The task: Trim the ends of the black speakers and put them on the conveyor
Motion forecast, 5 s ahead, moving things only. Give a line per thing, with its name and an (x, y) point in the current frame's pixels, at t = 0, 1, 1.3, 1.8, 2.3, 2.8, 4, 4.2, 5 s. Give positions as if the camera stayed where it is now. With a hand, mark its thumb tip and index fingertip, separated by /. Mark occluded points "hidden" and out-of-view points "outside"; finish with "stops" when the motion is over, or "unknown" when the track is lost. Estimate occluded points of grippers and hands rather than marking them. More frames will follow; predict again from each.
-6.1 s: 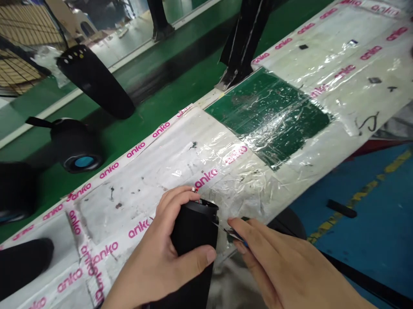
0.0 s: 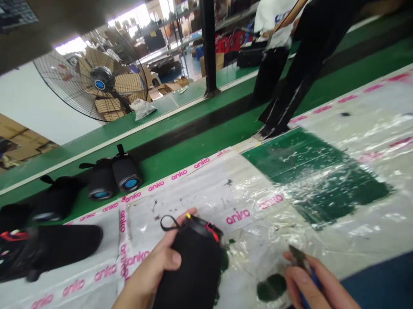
black cylindrical speaker: (190, 268) (202, 265) (206, 264) (203, 264) (203, 264) (202, 268) (214, 276) (207, 255) (220, 266)
blue utility knife: hidden hidden (245, 281) (236, 263) (228, 260) (228, 257) (313, 295) (310, 292) (286, 298)

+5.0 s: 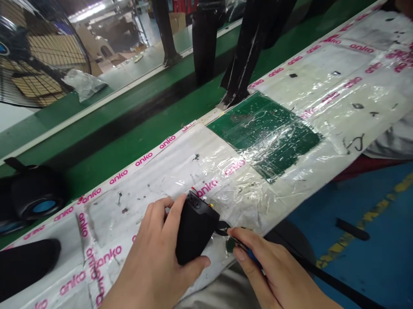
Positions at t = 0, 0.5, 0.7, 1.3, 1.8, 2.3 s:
black cylindrical speaker: (190, 239) (198, 244) (199, 244) (202, 241) (206, 240) (181, 258)
blue utility knife: (245, 250) (235, 244) (233, 244) (229, 243) hidden hidden
left hand: (193, 247)/(187, 196) (206, 251)/(202, 195) (206, 251)/(204, 198) (206, 247)/(210, 203) (211, 240)/(209, 198) (203, 229)/(190, 196)
right hand: (244, 248)/(228, 237) (243, 250)/(223, 232) (244, 249)/(224, 233) (257, 257)/(227, 232) (256, 272)/(228, 241) unknown

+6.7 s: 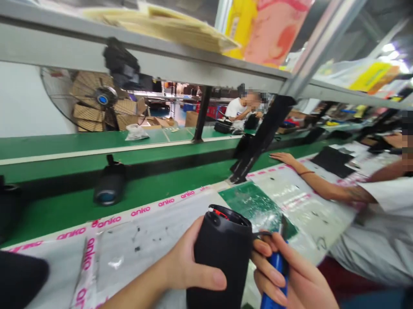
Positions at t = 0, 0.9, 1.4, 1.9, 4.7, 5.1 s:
black cylindrical speaker: (219, 264) outside outside outside outside outside
blue utility knife: (275, 270) outside outside outside hidden outside
left hand: (229, 291)/(228, 222) outside/(214, 254) outside/(226, 280) outside/(225, 282) outside/(214, 279) outside/(215, 280)
right hand: (269, 232)/(264, 248) outside/(240, 301) outside/(229, 295) outside/(234, 303) unknown

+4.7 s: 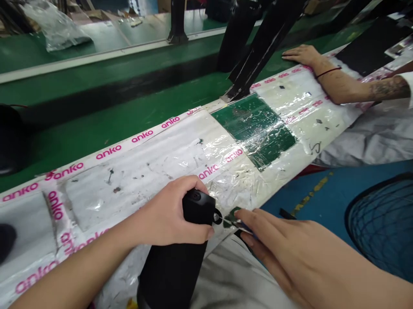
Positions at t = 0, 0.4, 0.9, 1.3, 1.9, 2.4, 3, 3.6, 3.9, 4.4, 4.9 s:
black cylindrical speaker: (177, 253) (180, 252) (178, 251) (181, 254) (170, 246) (149, 233) (132, 222) (176, 239) (191, 242) (192, 227) (204, 223)
blue utility knife: hidden (226, 218) (224, 219) (232, 225) (259, 223) (246, 224) (235, 223) (248, 211) (253, 219) stops
left hand: (212, 233)/(204, 205) (210, 232)/(205, 205) (212, 231)/(206, 205) (212, 230)/(210, 207) (191, 228)/(198, 196) (151, 201)/(176, 183) (133, 181)/(146, 171) (200, 228)/(185, 173) (224, 236)/(182, 167) (194, 234)/(180, 180) (205, 229)/(201, 182)

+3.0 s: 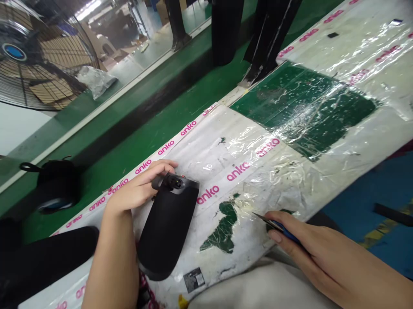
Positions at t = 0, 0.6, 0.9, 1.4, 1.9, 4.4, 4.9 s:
black cylindrical speaker: (168, 227) (209, 246) (225, 251) (224, 234) (237, 230) (191, 43) (216, 158)
blue utility knife: (282, 230) (297, 216) (307, 227) (308, 228) (311, 228) hidden hidden
left hand: (163, 191)/(173, 181) (232, 237)/(211, 177) (263, 247)/(206, 172) (229, 241)/(203, 188) (242, 237)/(226, 187) (200, 33)/(188, 26) (226, 138)/(196, 108)
right hand: (276, 230)/(257, 215) (275, 207)/(272, 214) (282, 195)/(281, 206) (289, 200)/(282, 206) (288, 203)/(288, 220) unknown

